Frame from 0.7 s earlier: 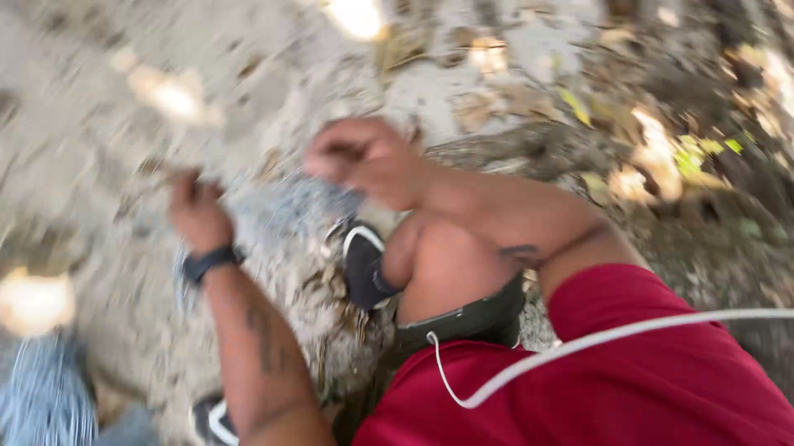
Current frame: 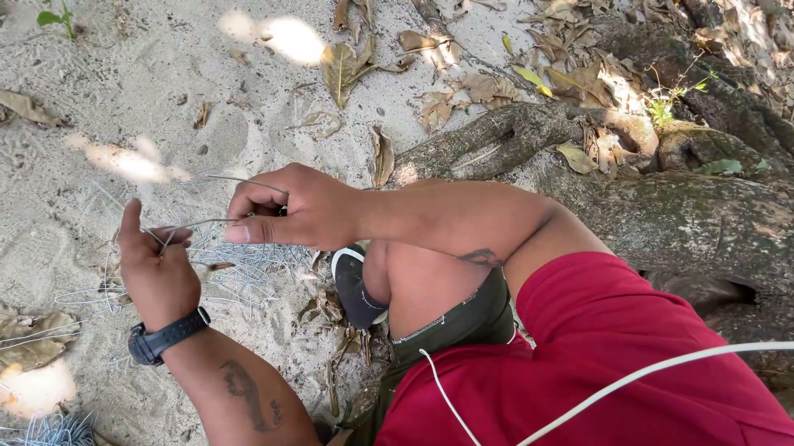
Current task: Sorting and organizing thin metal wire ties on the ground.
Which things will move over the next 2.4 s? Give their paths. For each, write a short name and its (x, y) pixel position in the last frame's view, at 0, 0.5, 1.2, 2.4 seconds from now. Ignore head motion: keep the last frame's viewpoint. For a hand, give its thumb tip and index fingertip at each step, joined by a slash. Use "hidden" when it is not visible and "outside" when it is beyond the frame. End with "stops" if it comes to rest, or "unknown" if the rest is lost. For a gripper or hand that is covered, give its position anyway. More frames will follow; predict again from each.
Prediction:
bunch of thin metal wire ties: (258, 223) (247, 228) (289, 221) (282, 219)
single bent metal wire tie: (165, 238) (173, 230) (146, 186) (61, 261)
left hand: (170, 253)/(133, 204) (176, 255)/(45, 209) (132, 239)/(137, 204) (16, 277)/outside
right hand: (241, 239)/(240, 236) (249, 220)/(241, 223) (256, 183)/(243, 183) (256, 168)/(256, 190)

